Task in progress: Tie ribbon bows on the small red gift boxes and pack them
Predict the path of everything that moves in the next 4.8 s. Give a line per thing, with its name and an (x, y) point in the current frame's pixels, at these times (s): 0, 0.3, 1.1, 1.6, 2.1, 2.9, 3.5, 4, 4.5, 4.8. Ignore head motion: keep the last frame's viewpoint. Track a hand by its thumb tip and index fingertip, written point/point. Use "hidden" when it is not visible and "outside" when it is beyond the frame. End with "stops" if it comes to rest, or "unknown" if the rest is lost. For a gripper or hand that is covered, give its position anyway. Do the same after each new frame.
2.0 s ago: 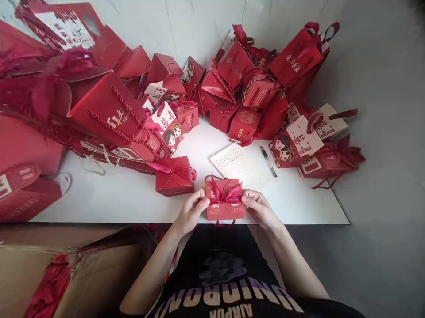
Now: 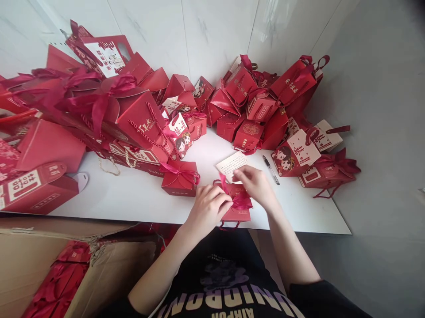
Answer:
left hand: (231, 201)/(230, 203) (231, 201)/(230, 204) (229, 201)/(230, 203) (229, 201)/(229, 203) (229, 201)/(229, 204) (229, 200)/(229, 203) (230, 201)/(230, 204) (213, 198)/(205, 210) (217, 198)/(211, 208) (217, 200)/(211, 209)
right hand: (235, 172)/(235, 178) (250, 191)/(252, 202) (250, 184)/(253, 178) (237, 178)/(237, 174) (222, 178)/(220, 179) (218, 173)/(219, 179) (238, 173)/(240, 180) (252, 196)/(257, 213) (247, 200)/(257, 216) (247, 195)/(253, 208)

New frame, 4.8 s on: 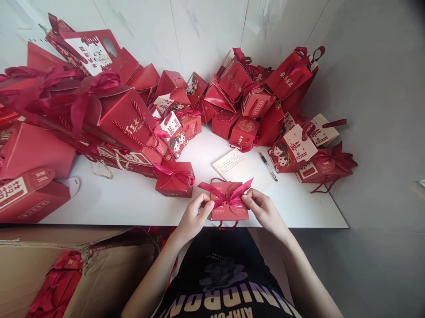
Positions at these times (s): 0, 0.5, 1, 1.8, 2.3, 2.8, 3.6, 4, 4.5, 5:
small red gift box with ribbon bow and red cord handles: (228, 201) (229, 200) (228, 201) (216, 212) (217, 212) (228, 204) (228, 199) stops
left hand: (213, 201)/(208, 210) (213, 200)/(207, 208) (214, 207)/(207, 199) (210, 215)/(217, 192) (195, 205)/(212, 198) (224, 197)/(228, 196) (216, 189)/(228, 190) (221, 186)/(230, 190) (226, 189)/(231, 191) (228, 195)/(229, 197)
right hand: (243, 194)/(250, 207) (245, 192)/(251, 203) (250, 198)/(241, 186) (239, 239)/(239, 247) (237, 205)/(242, 214) (247, 213)/(249, 225) (215, 220)/(204, 210) (216, 219)/(210, 209) (223, 223)/(211, 220) (224, 228)/(214, 228)

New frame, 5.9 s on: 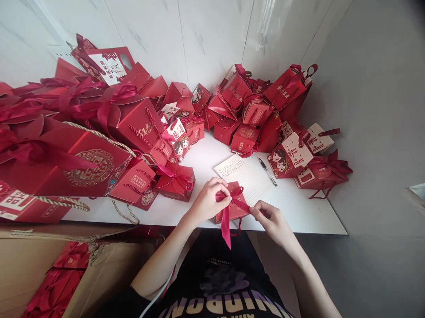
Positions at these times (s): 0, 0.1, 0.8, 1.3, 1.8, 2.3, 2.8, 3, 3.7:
small red gift box with ribbon bow and red cord handles: (230, 201) (230, 202) (229, 201) (229, 202) (231, 203) (235, 193) (236, 203) (240, 191) (215, 217)
left hand: (229, 198)/(229, 198) (230, 198)/(229, 199) (219, 192)/(216, 182) (216, 193)/(213, 202) (218, 192)/(215, 201) (238, 212)/(236, 217) (254, 234)/(249, 238) (210, 238)/(212, 213) (181, 230)/(176, 181)
right hand: (250, 205)/(258, 218) (250, 207)/(259, 219) (239, 181)/(252, 196) (244, 188)/(245, 198) (251, 194)/(251, 189) (232, 212)/(259, 180) (235, 227)/(280, 194) (254, 211)/(268, 174) (242, 222)/(227, 194)

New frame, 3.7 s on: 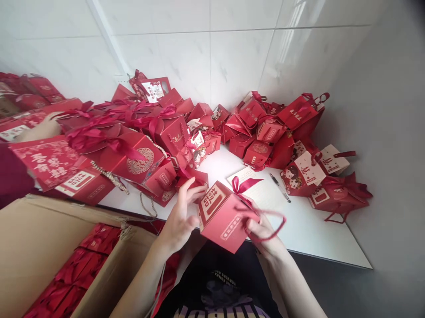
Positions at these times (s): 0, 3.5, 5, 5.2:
red gift box with dark ribbon: hidden hidden (348, 110) (355, 121)
red gift box with gold medallion and gold cord: (131, 155) (131, 155) (194, 170) (247, 167)
right hand: (250, 221)/(237, 199) (274, 182)/(275, 179) (317, 124)/(357, 104) (333, 130)/(364, 113)

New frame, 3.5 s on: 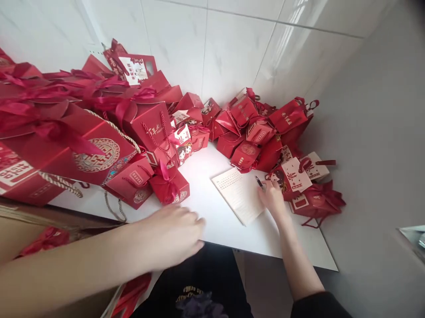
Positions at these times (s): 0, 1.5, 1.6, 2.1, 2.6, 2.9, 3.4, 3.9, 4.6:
red gift box with dark ribbon: hidden (339, 120) (342, 132) (353, 137) hidden hidden hidden hidden hidden
red gift box with gold medallion and gold cord: (80, 148) (171, 170) (234, 170) (274, 132) (335, 88) hidden hidden hidden hidden
red gift box with gold lettering and bow: hidden (55, 127) (55, 127) (55, 127) (55, 127) (55, 127) (15, 44) (279, 64) (280, 103)
dark red gift box with gold script and bow: hidden (112, 106) (112, 106) (112, 106) (112, 106) (112, 106) (160, 85) (331, 61) (339, 90)
right hand: (259, 185)/(260, 183) (307, 131)/(347, 115) (320, 138)/(350, 125) (274, 154)/(296, 118) (297, 71)/(327, 58) (139, 121)/(143, 88) (168, 109)/(178, 74) (319, 59)/(350, 43) (156, 162)/(153, 130)

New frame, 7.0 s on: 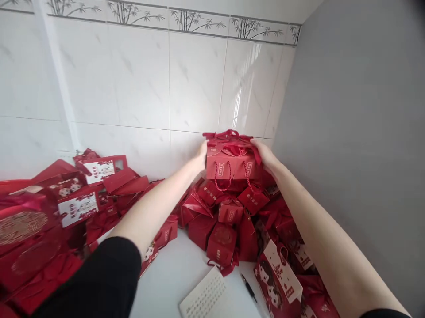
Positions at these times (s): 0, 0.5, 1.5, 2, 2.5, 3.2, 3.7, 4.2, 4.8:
row of red gift boxes with bows: (231, 161) (234, 179) (238, 188) stops
small red gift box with gold rope handle: hidden hidden hidden outside outside (130, 315) (126, 308) stops
small red gift box with crimson bow: hidden hidden hidden hidden hidden hidden outside outside (165, 289)
right hand: (251, 141)/(241, 145) (252, 164)/(250, 162) unknown

